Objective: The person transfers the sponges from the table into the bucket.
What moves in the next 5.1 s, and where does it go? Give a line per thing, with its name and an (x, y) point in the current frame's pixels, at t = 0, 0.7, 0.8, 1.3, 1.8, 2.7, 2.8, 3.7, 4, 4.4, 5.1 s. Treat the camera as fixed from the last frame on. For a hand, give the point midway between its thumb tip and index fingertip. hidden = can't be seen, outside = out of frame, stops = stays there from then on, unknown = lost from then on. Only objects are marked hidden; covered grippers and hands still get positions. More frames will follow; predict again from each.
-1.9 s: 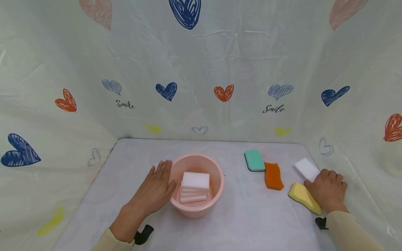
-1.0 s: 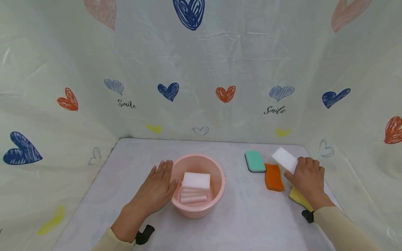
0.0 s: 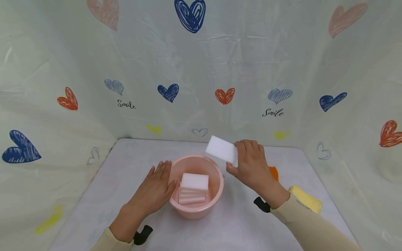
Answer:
white sponge: (222, 150) (196, 165) (196, 166) (194, 172) (194, 179) stops
right hand: (232, 155) (206, 167) (206, 168) (204, 175) (204, 174) (235, 160) (243, 161) (304, 202) (312, 207) (317, 211) (316, 203)

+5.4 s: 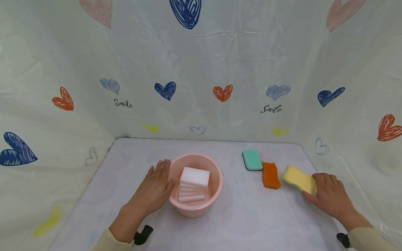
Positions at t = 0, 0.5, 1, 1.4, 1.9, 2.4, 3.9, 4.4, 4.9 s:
yellow sponge: (299, 180) (267, 161) (223, 164) (199, 178) (192, 184) (187, 195) (191, 201) stops
orange sponge: (271, 176) (271, 176) (271, 176) (271, 176) (271, 176) (271, 176) (269, 171) (273, 172) (276, 169)
right hand: (310, 188) (278, 169) (234, 171) (207, 184) (200, 188) (200, 187) (269, 178) (279, 185) (283, 182)

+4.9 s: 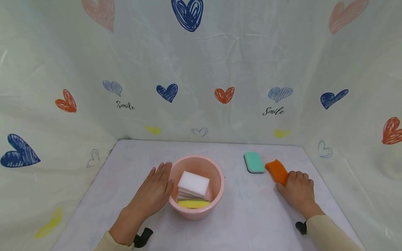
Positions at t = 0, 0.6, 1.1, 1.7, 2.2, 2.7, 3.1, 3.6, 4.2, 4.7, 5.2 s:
orange sponge: (278, 172) (277, 162) (264, 156) (231, 155) (205, 163) (195, 185) (193, 195) stops
right hand: (285, 185) (286, 174) (274, 167) (242, 163) (215, 171) (204, 189) (202, 192) (206, 189) (230, 162) (251, 158) (256, 166)

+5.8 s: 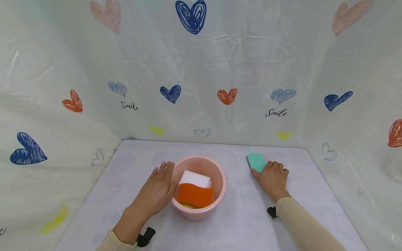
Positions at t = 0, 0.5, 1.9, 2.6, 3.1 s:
teal sponge: (256, 162) (256, 163) (221, 157) (198, 169) (196, 172)
right hand: (261, 171) (261, 172) (228, 160) (206, 170) (204, 173)

